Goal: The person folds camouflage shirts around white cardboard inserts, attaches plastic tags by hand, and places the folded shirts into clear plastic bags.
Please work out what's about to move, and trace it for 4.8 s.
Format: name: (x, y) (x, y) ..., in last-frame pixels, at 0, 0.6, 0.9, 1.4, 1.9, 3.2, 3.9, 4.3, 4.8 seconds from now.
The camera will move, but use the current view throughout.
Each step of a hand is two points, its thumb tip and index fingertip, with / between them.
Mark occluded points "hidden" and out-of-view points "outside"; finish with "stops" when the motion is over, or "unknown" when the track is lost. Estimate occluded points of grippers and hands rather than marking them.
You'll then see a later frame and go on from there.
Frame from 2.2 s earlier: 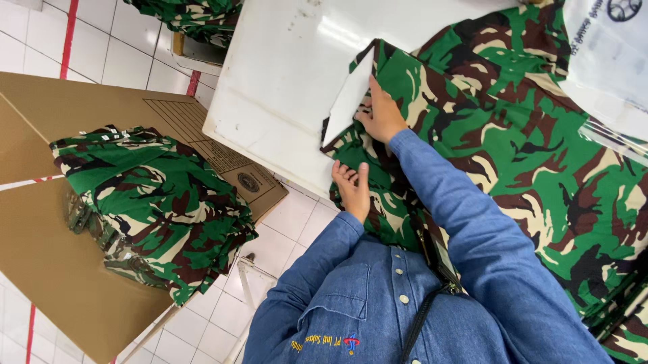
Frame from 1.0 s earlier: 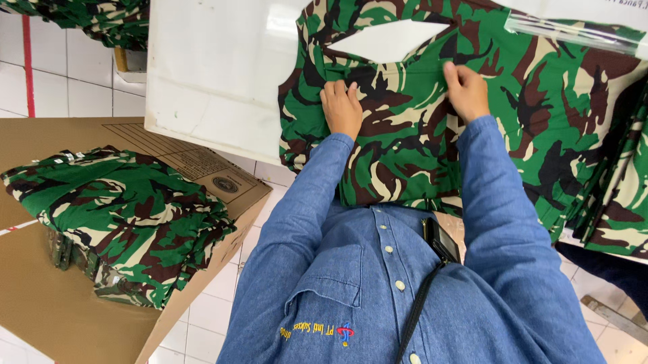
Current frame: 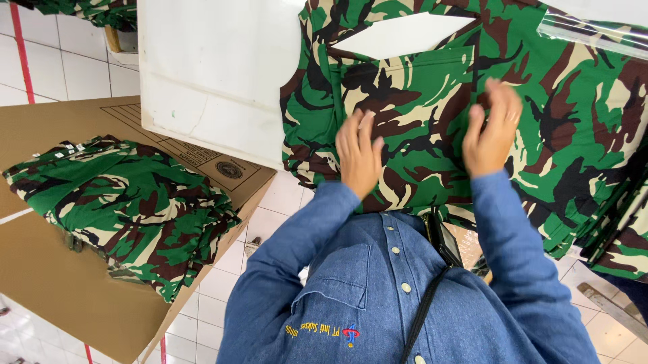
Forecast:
camouflage shirt folded around white cardboard: (405, 123) (400, 127) (405, 121) (390, 117) (388, 104) (383, 118) (393, 117) (392, 110) (400, 100)
small clear plastic clip: hidden hidden hidden hidden outside (350, 50) (347, 56) (350, 64) (350, 64)
left hand: (379, 141)/(367, 118) (349, 108)/(336, 85) (351, 68)/(347, 69) (346, 62)/(353, 49) (356, 48)/(352, 56) (353, 53)/(345, 59) (348, 58)/(350, 59) (325, 57)/(326, 47) (394, 52)/(392, 35)
right hand: (470, 114)/(478, 90) (508, 105)/(499, 104) (463, 45)/(470, 52) outside outside (353, 50)/(355, 41) (353, 62)/(350, 59) outside outside

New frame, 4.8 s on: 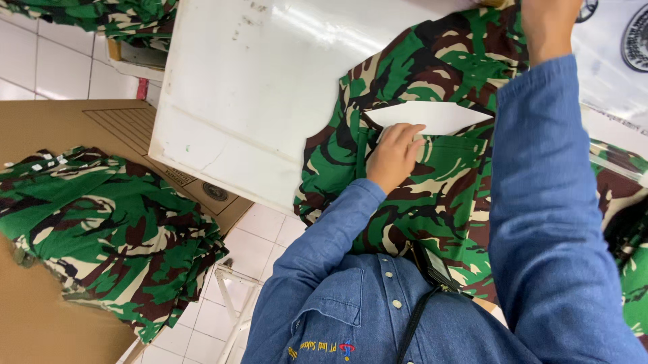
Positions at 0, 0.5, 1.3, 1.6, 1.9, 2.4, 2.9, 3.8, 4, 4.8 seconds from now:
camouflage shirt folded around white cardboard: (423, 182) (408, 181) stops
small clear plastic clip: hidden (469, 153) (466, 142) (457, 139) (471, 144) (456, 133) (455, 132) (467, 134) (467, 134) hidden
clear printed plastic bag: (618, 76) (618, 76) (618, 76) (618, 76) (618, 76) (618, 76) (618, 76) outside outside (635, 258)
left hand: (424, 141)/(425, 127) (464, 150)/(464, 132) (461, 143)/(459, 137) (458, 144)/(459, 137) (460, 140)/(460, 137) (456, 140)/(457, 141) (464, 143)/(460, 138) (467, 135)/(462, 134) (466, 138)/(462, 137) (430, 170)/(429, 168)
right hand: (511, 3)/(506, 3) (471, 150)/(473, 147) (470, 140)/(476, 131) (460, 136)/(462, 132) (478, 135)/(478, 138) (455, 124)/(462, 129) (456, 130)/(463, 132) (522, 64)/(562, 63) (564, 60)/(567, 67) (484, 206)/(483, 192)

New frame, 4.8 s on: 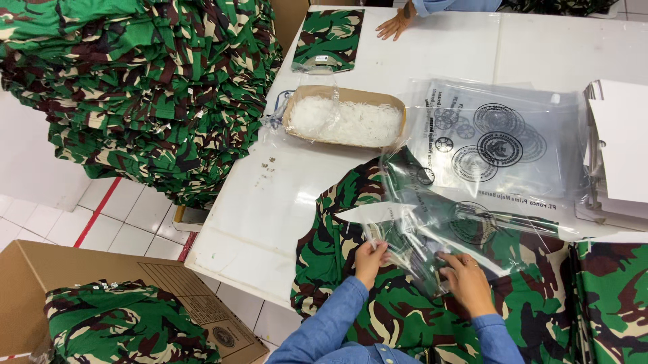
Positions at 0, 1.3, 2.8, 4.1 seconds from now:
clear printed plastic bag: (466, 222) (448, 241) (389, 138) (410, 161)
left hand: (388, 246)/(389, 246) (398, 272)/(396, 251) (361, 208)/(360, 181) (360, 197)/(371, 174)
right hand: (442, 273)/(438, 262) (466, 329)/(478, 303) (409, 211)/(423, 182) (430, 226)/(433, 200)

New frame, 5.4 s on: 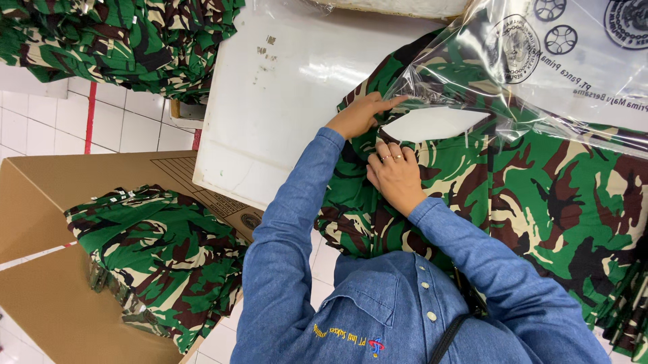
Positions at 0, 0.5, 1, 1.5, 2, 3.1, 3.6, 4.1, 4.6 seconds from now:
camouflage shirt folded around white cardboard: (433, 187) (436, 189) (439, 193) (454, 202) (454, 202) (454, 202) (475, 194) (477, 218) (476, 192)
clear printed plastic bag: (486, 66) (483, 66) (472, 77) (470, 83) (446, 96) (463, 174) (468, 166) (472, 185) (474, 162)
left hand: (380, 121)/(410, 97) (381, 128)/(381, 101) (375, 150)/(379, 144) (372, 154)/(377, 152) (373, 163)/(377, 177) (399, 232)/(395, 237) (402, 242)/(387, 247) (397, 244)/(398, 240) (400, 238)/(403, 237)
right hand: (369, 168)/(377, 166) (374, 163)/(377, 150) (379, 159)/(381, 153) (494, 132)/(499, 133) (508, 170)/(514, 171) (494, 260)/(495, 263) (483, 267)/(510, 268) (392, 262)/(394, 258) (396, 262)/(397, 261)

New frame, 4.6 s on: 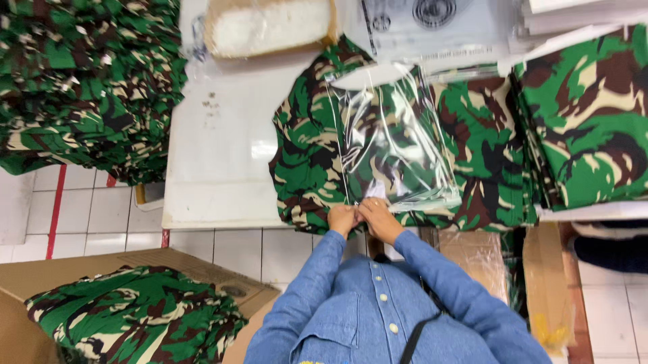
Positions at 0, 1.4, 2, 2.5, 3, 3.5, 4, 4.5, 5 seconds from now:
camouflage shirt folded around white cardboard: (388, 136) (389, 137) (385, 136) (381, 143) outside outside stops
clear printed plastic bag: (390, 140) (386, 145) (381, 143) (380, 148) outside outside stops
camouflage T-shirt: (466, 152) (466, 152) (466, 152) (466, 152) (466, 152) (386, 156) (392, 135) (424, 76) (424, 76)
left hand: (361, 213)/(364, 213) (344, 205)/(348, 207) (361, 189)/(349, 169) (353, 159)/(342, 165) outside (287, 197)/(280, 206) (283, 164)/(271, 154) (311, 142)/(301, 126) (315, 132)/(312, 125)
right hand: (359, 219)/(360, 220) (438, 199)/(435, 200) (402, 188)/(407, 168) (420, 181)/(421, 157) (420, 186)/(421, 165) (451, 198)/(456, 178) (451, 155)/(455, 137) (508, 21)/outside (509, 58)/(497, 45)

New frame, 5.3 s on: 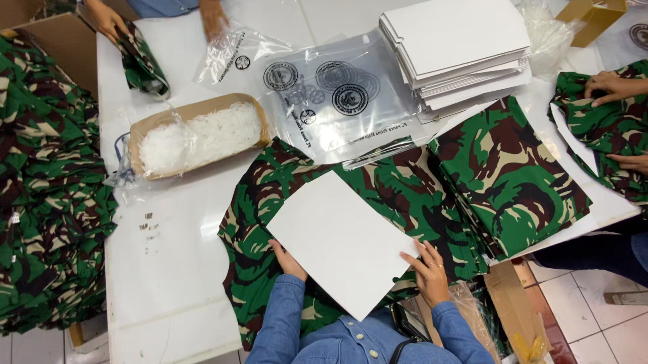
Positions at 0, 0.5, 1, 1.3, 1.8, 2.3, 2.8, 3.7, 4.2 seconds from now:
camouflage T-shirt: (380, 197) (380, 197) (380, 197) (380, 197) (380, 197) (380, 197) (252, 209) (282, 257) (267, 264)
white cardboard insert: (342, 243) (337, 252) (285, 235) (289, 236) (290, 232) (291, 236) (279, 244) (291, 275) (291, 275)
left hand: (277, 244)/(297, 231) (301, 276)/(306, 272) (278, 294)/(287, 303) (285, 239)/(257, 221) (284, 236)/(256, 221) (280, 239)/(254, 224) (280, 242)/(253, 224) (255, 261)/(266, 259) (253, 263)/(269, 258)
right hand: (418, 264)/(406, 254) (396, 258)/(407, 253) (342, 210)/(346, 208) (342, 211)/(347, 208) (342, 210)/(346, 203) (338, 212)/(344, 207) (264, 146)/(264, 137) (332, 346)/(344, 350) (324, 320)/(327, 320)

